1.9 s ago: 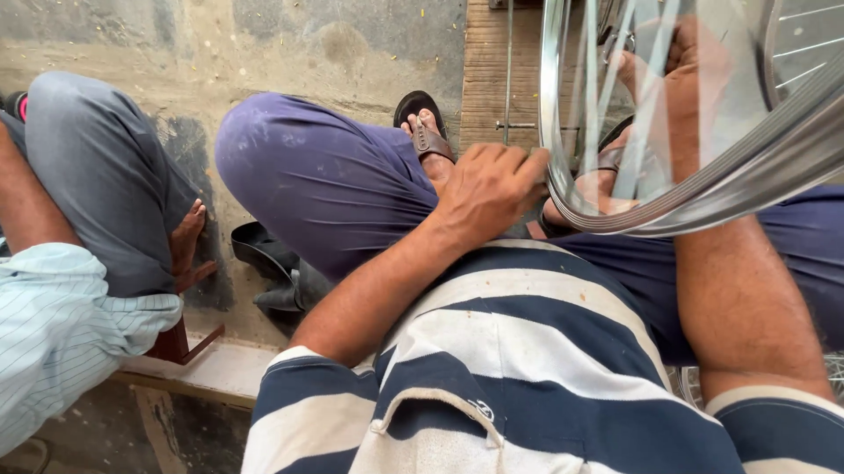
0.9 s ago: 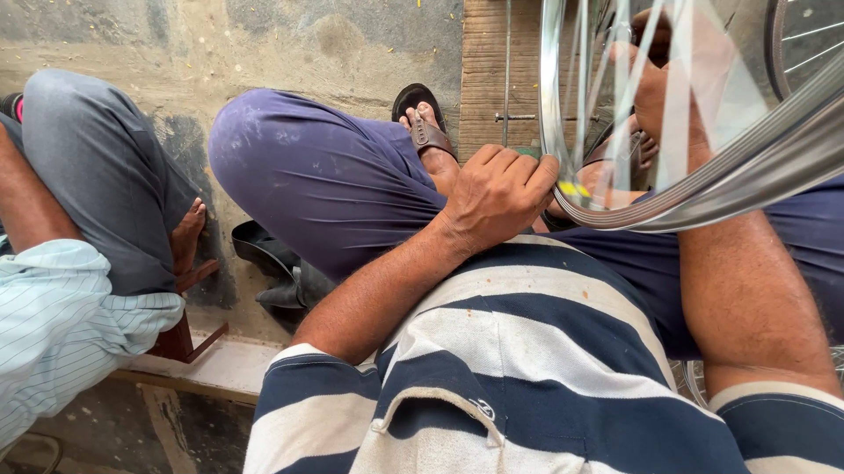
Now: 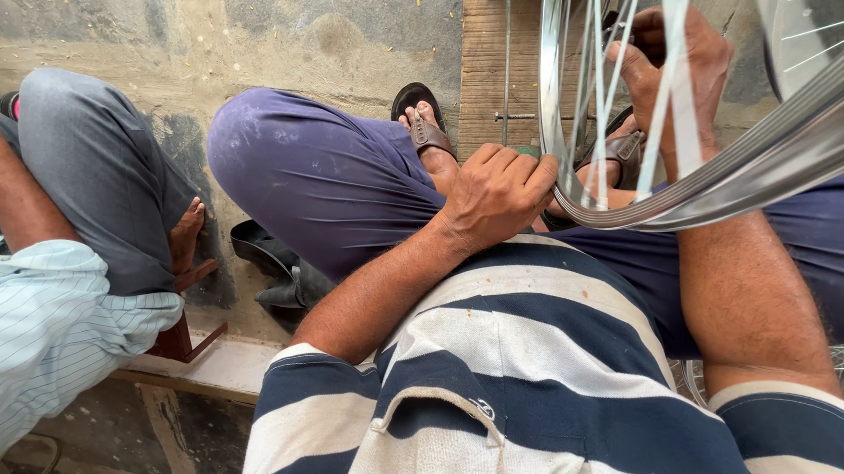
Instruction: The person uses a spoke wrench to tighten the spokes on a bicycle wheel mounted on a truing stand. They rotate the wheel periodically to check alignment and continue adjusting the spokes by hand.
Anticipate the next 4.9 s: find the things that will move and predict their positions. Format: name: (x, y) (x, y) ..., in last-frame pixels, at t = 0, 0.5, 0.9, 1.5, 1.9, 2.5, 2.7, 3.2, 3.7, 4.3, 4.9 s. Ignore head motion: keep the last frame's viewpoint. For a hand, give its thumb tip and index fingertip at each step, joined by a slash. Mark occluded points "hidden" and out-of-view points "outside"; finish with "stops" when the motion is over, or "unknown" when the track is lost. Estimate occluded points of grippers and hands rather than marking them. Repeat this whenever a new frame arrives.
silver spoked bicycle wheel: (686, 86) (686, 85) (685, 87) (687, 90) (676, 81) (691, 46) (689, 49) (677, 45) outside outside outside
small metal spoke wrench: (615, 32) (617, 30) (615, 33) (614, 34) (572, 75) (562, 91) (566, 88) (589, 70) hidden hidden hidden
left hand: (550, 183)/(547, 161) (554, 185)/(552, 160) (609, 252)/(589, 210) (563, 209)/(554, 187) (556, 189)/(553, 145) (594, 28)/outside (599, 28)/outside (602, 30)/outside (600, 29)/outside (581, 51)/(567, 27) (577, 59)/outside
right hand: (618, 49)/(633, 34) (620, 47)/(635, 35) (617, 46)/(631, 33) (612, 48)/(627, 36) (586, 76)/(594, 54) (563, 101)/(565, 71) (565, 95)/(563, 66) (587, 74)/(592, 54) (575, 89)/(582, 49) (566, 106)/(564, 85) (580, 82)/(596, 54)

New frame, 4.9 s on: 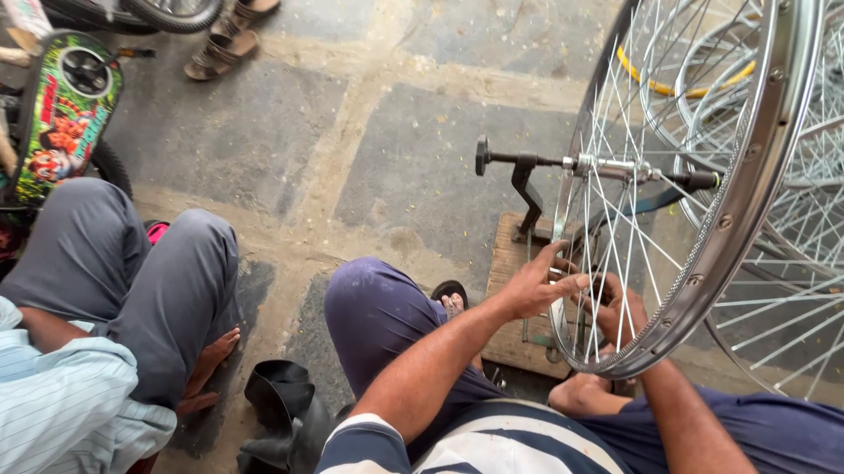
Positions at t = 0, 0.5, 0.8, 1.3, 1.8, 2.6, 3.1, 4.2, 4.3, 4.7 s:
silver spoked bicycle wheel: (666, 174) (663, 220) (651, 252) (659, 255) (667, 259) (663, 270) (648, 270) (652, 285) (651, 284) (637, 267)
small metal spoke wrench: hidden hidden (576, 298) (575, 297) (575, 305) (578, 286) (608, 261) (614, 262) (611, 261) (583, 278)
left hand: (582, 276)/(566, 240) (586, 275)/(571, 229) (591, 266)/(574, 221) (590, 266)/(573, 223) (592, 267)/(577, 226) (585, 253)/(571, 220) (612, 369)/(617, 340) (563, 350)/(561, 332) (563, 350)/(563, 330) (566, 306)/(569, 284)
right hand: (577, 297)/(588, 282) (587, 306)/(585, 276) (581, 309)/(577, 285) (580, 308)/(577, 290) (579, 313)/(571, 292) (575, 293)/(574, 276) (602, 271)/(616, 251) (600, 267)/(620, 246) (596, 265)/(616, 247) (583, 285)/(592, 256)

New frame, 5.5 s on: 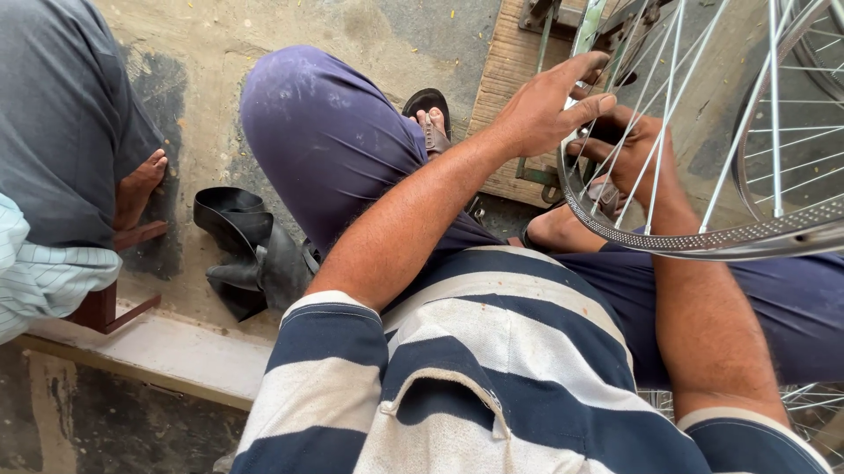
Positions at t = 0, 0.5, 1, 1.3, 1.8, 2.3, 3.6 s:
silver spoked bicycle wheel: (705, 103) (706, 92) (702, 92) (723, 62) outside outside outside
small metal spoke wrench: (578, 137) (580, 150) (589, 148) (596, 169) hidden hidden hidden
left hand: (611, 103)/(602, 53) (601, 79)/(604, 64) (606, 103)/(614, 93) (604, 145)/(612, 120) (607, 186)/(603, 136) (620, 128)/(607, 110) (598, 118)/(591, 109)
right hand: (573, 144)/(581, 102) (592, 154)/(597, 138) (588, 147)/(589, 130) (598, 170)/(602, 140) (586, 210)/(594, 194) (604, 179)/(608, 150) (566, 175)/(581, 155)

